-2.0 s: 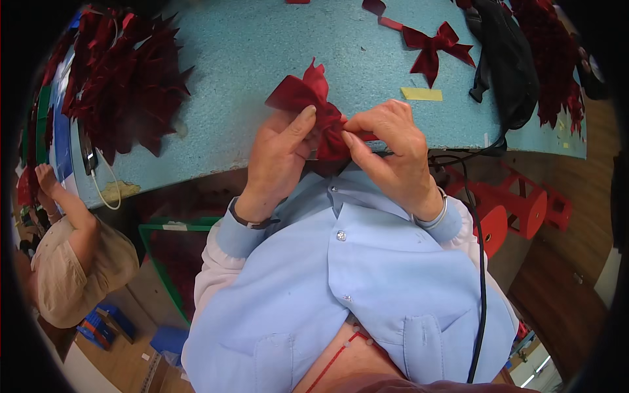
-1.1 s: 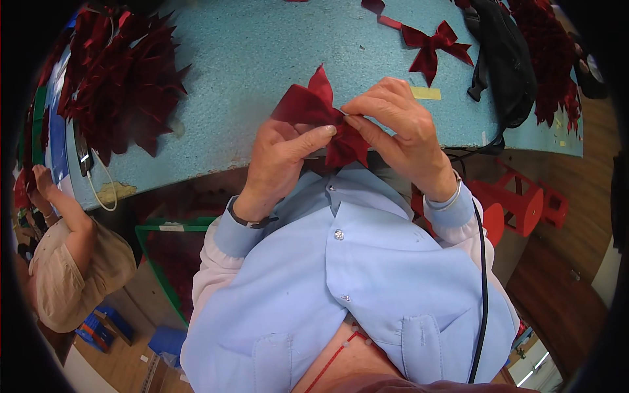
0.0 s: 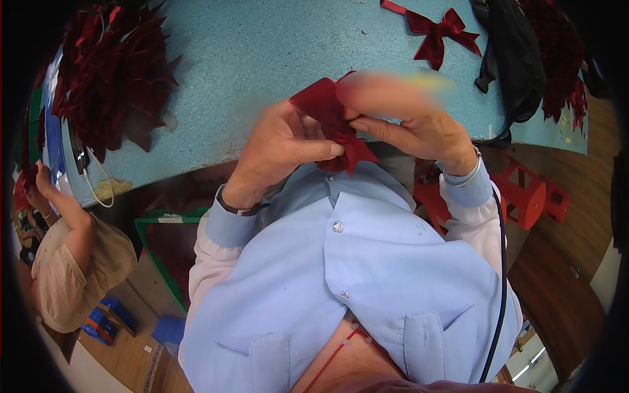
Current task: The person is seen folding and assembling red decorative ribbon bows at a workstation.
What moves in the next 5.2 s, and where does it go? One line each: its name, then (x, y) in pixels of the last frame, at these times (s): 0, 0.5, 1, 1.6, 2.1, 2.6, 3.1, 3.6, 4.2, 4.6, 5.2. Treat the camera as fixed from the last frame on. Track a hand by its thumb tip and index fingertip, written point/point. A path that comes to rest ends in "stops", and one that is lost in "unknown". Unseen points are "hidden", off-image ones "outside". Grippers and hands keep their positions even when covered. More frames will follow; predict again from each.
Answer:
red velvet ribbon bow: (339, 128) (337, 119) (389, 118) (437, 128) (441, 159) (450, 139) (448, 131) (449, 131) (449, 134) (439, 143) (442, 150)
left hand: (339, 148)/(344, 106) (334, 136)/(342, 94) (374, 135)/(385, 113) (422, 154)/(421, 134) (424, 182)/(426, 173) (433, 160)/(438, 147) (436, 149)/(436, 140) (426, 149)/(426, 133) (431, 154)/(427, 144) (425, 172)/(423, 160) (429, 183)/(428, 172)
right hand: (362, 129)/(356, 116) (360, 117)/(359, 109) (411, 119)/(413, 110) (453, 135)/(452, 129) (454, 165)/(450, 159) (463, 147)/(458, 142) (461, 137)/(455, 130) (464, 136)/(458, 129) (464, 139)/(459, 131) (452, 147)/(447, 138) (455, 149)/(453, 145)

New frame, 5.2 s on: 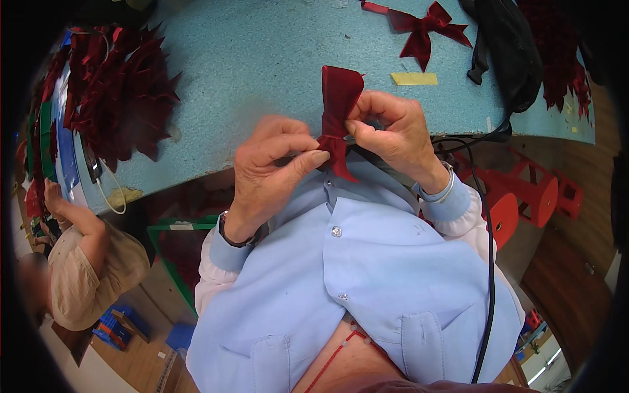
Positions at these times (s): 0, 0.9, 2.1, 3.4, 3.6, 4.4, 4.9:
red velvet ribbon bow: (334, 128) (327, 129) (298, 133) (301, 116) (297, 109) (291, 103) (281, 128)
left hand: (322, 160)/(317, 149) (319, 149)/(314, 145) (285, 124)/(300, 115) (293, 133)/(297, 123) (289, 124)/(288, 118) (283, 120)/(265, 121) (253, 121)/(257, 107)
right hand: (352, 125)/(351, 121) (347, 132)/(349, 124) (323, 133)/(318, 124) (316, 130)/(315, 122) (311, 119)/(310, 112) (308, 102)/(308, 97) (305, 121)/(304, 116)

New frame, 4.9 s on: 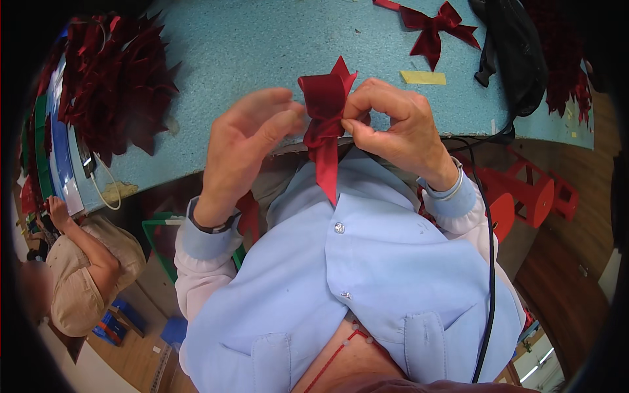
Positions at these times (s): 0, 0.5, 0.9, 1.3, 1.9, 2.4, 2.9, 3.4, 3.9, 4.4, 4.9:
red velvet ribbon bow: (325, 128) (309, 141) (290, 116) (312, 171) (317, 144) (335, 132) (332, 121) (318, 118) (323, 132) (316, 133) (303, 133)
left hand: (293, 117)/(295, 101) (295, 121)/(313, 126) (261, 96)/(291, 94) (297, 141)/(318, 131) (312, 172)/(312, 114) (330, 160)/(334, 111) (342, 137)/(331, 105) (327, 139)/(305, 100) (315, 150)/(290, 119) (313, 155)/(306, 140) (295, 151)/(290, 138)
right hand: (354, 122)/(354, 116) (351, 134)/(345, 129) (374, 191)/(373, 173) (355, 171)/(344, 158) (352, 133)/(344, 125) (366, 127)/(357, 110) (390, 125)/(390, 109) (353, 141)/(350, 133) (347, 161)/(343, 160) (342, 160)/(338, 159) (332, 161)/(327, 160)

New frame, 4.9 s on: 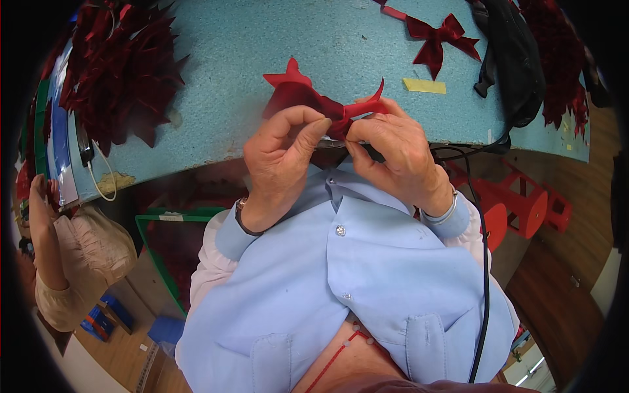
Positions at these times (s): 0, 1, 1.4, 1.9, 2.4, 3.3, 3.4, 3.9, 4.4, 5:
red velvet ribbon bow: (334, 112) (338, 108) (365, 108) (379, 144) (377, 118) (408, 140) (406, 141) (395, 157) (386, 168) (390, 149)
left hand: (326, 128)/(321, 116) (328, 120)/(323, 107) (348, 119)/(339, 96) (368, 162)/(383, 109) (378, 135)/(380, 116) (399, 142)/(398, 140) (396, 144)/(396, 142) (394, 164)/(388, 162) (380, 175)/(371, 177) (336, 218)/(317, 101)
right hand: (357, 141)/(357, 136) (366, 137)/(370, 128) (386, 138)/(393, 124) (417, 126)/(408, 127) (432, 110)/(425, 90) (418, 116)/(412, 106) (415, 117)/(409, 107) (400, 134)/(396, 122) (387, 137)/(375, 128) (447, 117)/(419, 90)

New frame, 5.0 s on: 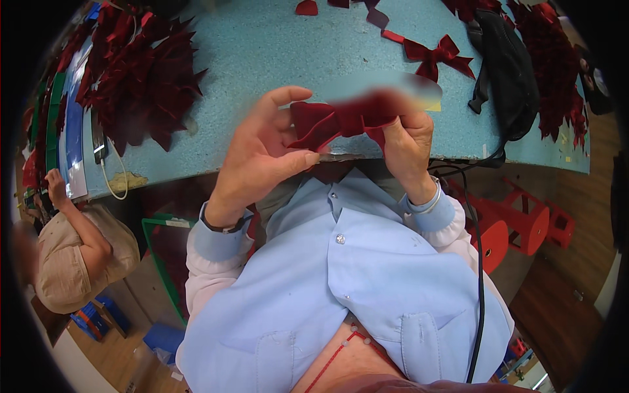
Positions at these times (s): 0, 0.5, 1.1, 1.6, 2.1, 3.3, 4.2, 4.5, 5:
red velvet ribbon bow: (349, 119) (357, 147) (396, 112) (414, 111) (425, 141) (438, 93) (421, 134) (403, 137) (399, 133)
left hand: (319, 146)/(312, 96) (316, 171)/(314, 154) (351, 146)/(349, 133) (361, 153)/(342, 107) (383, 139)/(374, 92) (421, 73)/(437, 65) (403, 93)/(426, 120) (385, 94)/(404, 127) (386, 96)/(395, 121)
right hand: (382, 102)/(368, 91) (402, 135)/(389, 115) (432, 98)/(413, 95) (444, 100)/(425, 102) (456, 125)/(433, 120) (456, 102)/(466, 92) (448, 122)/(445, 108) (434, 127)/(436, 111) (422, 117)/(426, 101)

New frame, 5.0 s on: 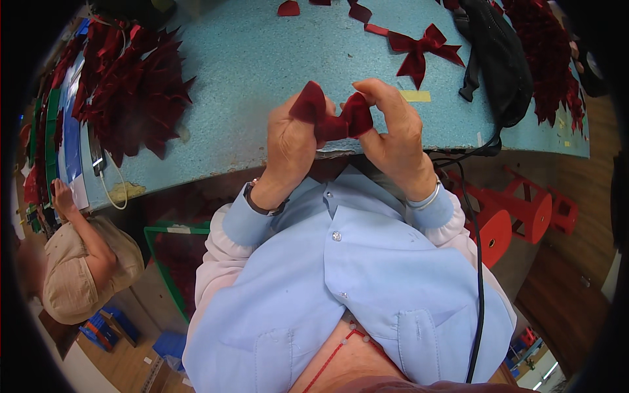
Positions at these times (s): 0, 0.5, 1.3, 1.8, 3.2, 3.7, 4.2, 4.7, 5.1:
red velvet ribbon bow: (334, 126) (360, 126) (347, 106) (342, 114) (346, 111) (335, 126) (354, 107) (342, 99) (341, 100)
left hand: (307, 91)/(331, 114) (340, 97)/(366, 111) (318, 94)/(327, 91) (309, 98)/(314, 96) (314, 76)/(342, 94) (305, 93)/(341, 105) (326, 82)/(353, 91) (313, 90)/(323, 88) (314, 92)/(322, 88)
right hand: (363, 105)/(362, 87) (385, 103)/(380, 99) (376, 90)/(367, 83) (378, 98)/(366, 84) (379, 81)/(373, 83) (351, 89)/(354, 110) (373, 75)/(369, 92) (366, 71)/(362, 81) (364, 77)/(363, 83)

